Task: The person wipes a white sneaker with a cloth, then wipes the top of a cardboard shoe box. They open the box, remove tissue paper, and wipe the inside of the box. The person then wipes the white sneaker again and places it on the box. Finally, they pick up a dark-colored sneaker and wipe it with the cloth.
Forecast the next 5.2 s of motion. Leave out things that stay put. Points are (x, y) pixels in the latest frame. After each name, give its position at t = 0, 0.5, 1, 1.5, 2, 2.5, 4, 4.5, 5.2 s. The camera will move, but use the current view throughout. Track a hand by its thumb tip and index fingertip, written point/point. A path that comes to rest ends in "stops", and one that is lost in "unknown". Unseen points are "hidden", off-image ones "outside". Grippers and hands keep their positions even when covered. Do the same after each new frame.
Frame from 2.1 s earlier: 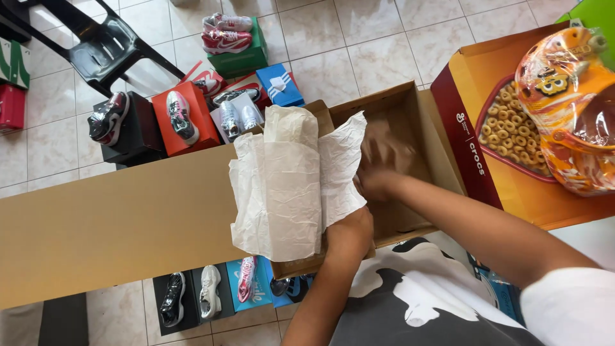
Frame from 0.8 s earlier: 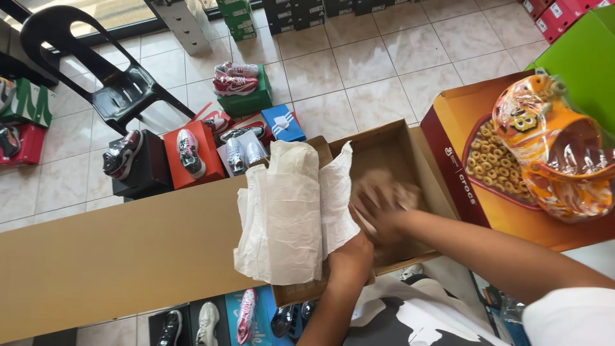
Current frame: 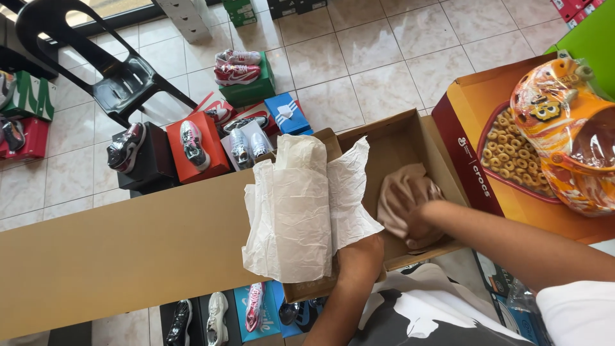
beige cloth: (406, 200) (408, 202) (400, 218) (358, 239) (367, 242) (399, 250) (452, 223) (439, 243) (452, 209)
brown VEJA shoe box: (375, 197) (372, 198) (374, 195) (374, 195) (374, 195) (374, 195) (374, 195) (374, 195) (359, 202)
shoe wrapped in white tissue paper: (302, 210) (302, 210) (302, 210) (303, 194) (322, 198) (354, 199) (408, 177) (402, 184) (395, 185)
left hand: (363, 236)/(369, 251) (378, 240)/(375, 242) (280, 252)/(282, 247) (290, 218)/(282, 209) (304, 219)/(309, 206) (339, 205)/(330, 188) (397, 161)/(378, 165) (425, 207)/(398, 179) (279, 219)/(269, 201)
right hand: (402, 234)/(390, 217) (406, 233)/(378, 218) (390, 213)/(368, 188) (345, 228)/(332, 196) (360, 218)/(351, 207) (387, 209)/(372, 199) (414, 192)/(414, 167) (401, 195)/(400, 173) (433, 199)/(433, 155)

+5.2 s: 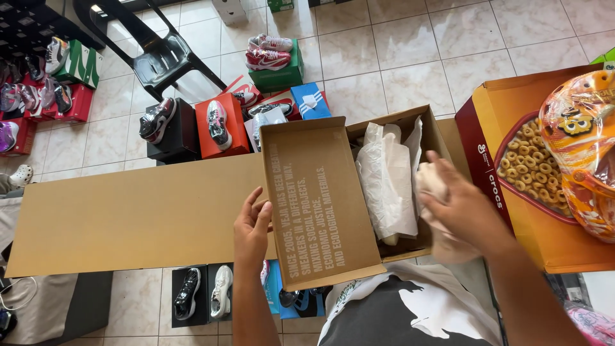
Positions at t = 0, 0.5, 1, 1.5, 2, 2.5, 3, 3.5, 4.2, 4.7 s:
beige cloth: (440, 211) (540, 224) (460, 177) (412, 113) (420, 208) (446, 204) (412, 192) (354, 192) (400, 241) (394, 148)
brown VEJA shoe box: (351, 197) (419, 172) (402, 176) (405, 185) (410, 167) (432, 164) (440, 167) stops
white sneaker: hidden (308, 183) (308, 183) (308, 183) (308, 183) (308, 183) (314, 178) (344, 173) (357, 185) (380, 221)
left hand: (269, 207)/(262, 189) (427, 209)/(418, 170) (391, 191)/(375, 170) (372, 189)/(350, 169) (371, 178)/(356, 158) (388, 176)/(374, 154) (328, 191)/(295, 166) (340, 227)/(320, 181) (322, 216)/(347, 205) (360, 251)/(366, 205)
right hand: (423, 200)/(427, 156) (547, 242)/(577, 197) (439, 224)/(469, 184) (373, 141)/(384, 113) (410, 248)/(408, 226) (435, 245)/(444, 216) (441, 202)/(433, 196) (354, 233)/(353, 189) (384, 307)/(368, 284) (374, 178)/(375, 139)

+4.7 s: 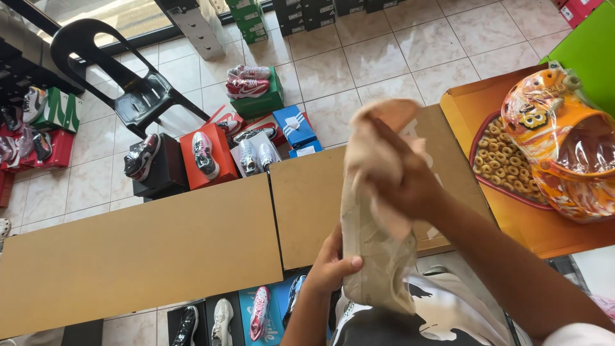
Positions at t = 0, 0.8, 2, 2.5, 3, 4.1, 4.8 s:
beige cloth: (382, 159) (391, 217) (406, 236) (407, 211) (445, 217) (492, 223) (514, 247)
white sneaker: (377, 231) (344, 182) (393, 192) (375, 179) (422, 161) (437, 161) (435, 164)
left hand: (360, 263)/(361, 216) (357, 232)/(329, 185) (366, 250)/(359, 190) (388, 242)/(357, 187) (445, 214)/(442, 198) (465, 215)/(445, 180) (436, 215)/(413, 182)
right hand: (366, 188)/(363, 151) (379, 231)/(382, 211) (385, 278)/(406, 223) (398, 232)/(398, 203) (436, 191)/(435, 174) (500, 240)/(491, 221) (526, 259)/(513, 244)

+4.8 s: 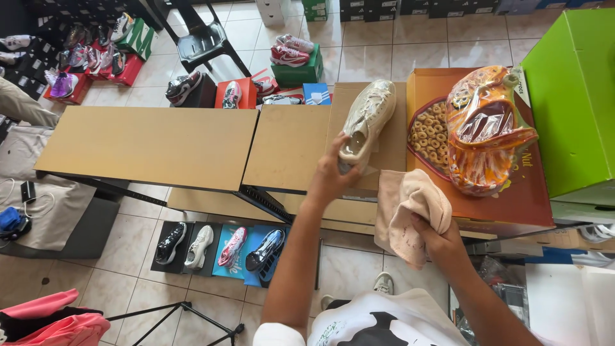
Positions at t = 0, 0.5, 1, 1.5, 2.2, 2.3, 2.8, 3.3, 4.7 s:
beige cloth: (411, 211) (491, 212) (461, 235) (439, 231) (304, 274) (304, 277) (329, 280) (314, 283) (130, 168)
white sneaker: (366, 123) (359, 116) stops
dark sneaker with pink accents: (290, 254) (290, 254) (290, 254) (290, 254) (290, 254) (290, 254) (312, 283) (315, 282) (239, 151)
left hand: (360, 170)/(348, 137) (382, 161)/(370, 137) (348, 155)/(342, 137) (336, 167)/(325, 145) (255, 326)/(252, 321) (261, 334)/(259, 331) (281, 298)/(277, 298) (274, 295)/(271, 293) (147, 212)/(158, 188)
right hand: (416, 222)/(412, 210) (513, 215)/(522, 199) (470, 244)/(475, 225) (446, 238)/(447, 219) (300, 267)/(302, 259) (301, 270)/(305, 266) (323, 270)/(329, 267) (309, 272)/(314, 264) (140, 234)/(114, 207)

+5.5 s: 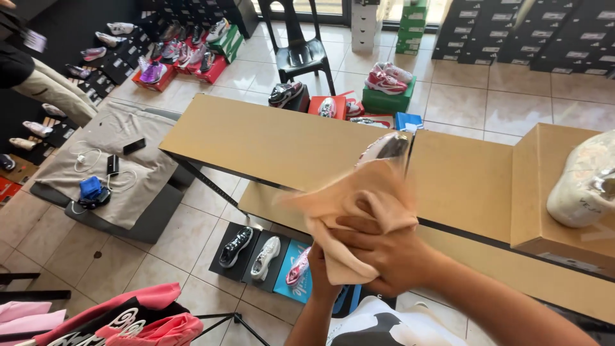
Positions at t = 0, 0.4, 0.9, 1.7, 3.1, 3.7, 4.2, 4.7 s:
beige cloth: (357, 211) (420, 153) (397, 214) (384, 216) (389, 227) (335, 260) (331, 232) (372, 166)
dark sneaker with pink accents: (377, 178) (376, 203) (357, 199) (344, 205) (346, 212) (329, 195) (320, 179) (348, 226)
left hand: (347, 241)/(337, 218) (357, 252)/(343, 224) (349, 248)/(329, 221) (332, 218)/(318, 189) (315, 218)/(339, 204) (313, 217)/(333, 209) (320, 223)/(323, 207) (321, 222)/(325, 197)
right hand: (361, 278)/(331, 248) (419, 155)/(397, 153) (395, 213)/(368, 207) (376, 269)/(373, 253) (372, 300)/(359, 275) (350, 311)/(330, 293) (345, 287)/(314, 268) (370, 173)/(359, 177)

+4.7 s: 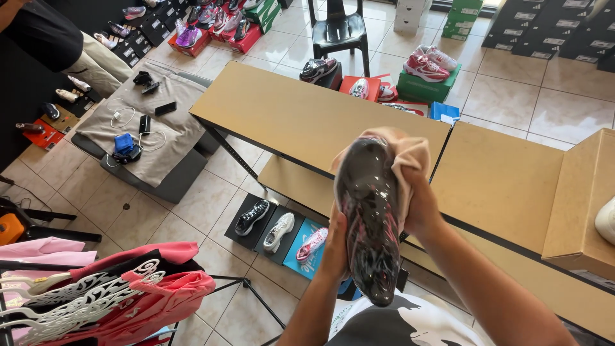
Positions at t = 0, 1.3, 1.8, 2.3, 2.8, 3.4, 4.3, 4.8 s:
beige cloth: (406, 161) (399, 204) (366, 209) (408, 186) (434, 189) (432, 228) (461, 215) (461, 175)
dark sneaker with pink accents: (369, 219) (377, 172) (374, 157) (371, 181) (385, 183) (394, 187) (404, 201) (409, 206)
left hand: (345, 213)/(351, 187) (345, 230)/(347, 207) (329, 219)/(334, 205) (351, 221)/(332, 200) (346, 227)/(342, 202) (374, 239)/(333, 207) (339, 229)/(356, 195) (403, 251)/(383, 198)
right hand: (403, 169)/(389, 171) (372, 249)/(370, 217) (362, 261)/(349, 214) (378, 228)/(375, 218) (434, 186)/(444, 175) (402, 242)/(397, 239) (442, 250)/(433, 220) (443, 191)/(428, 178)

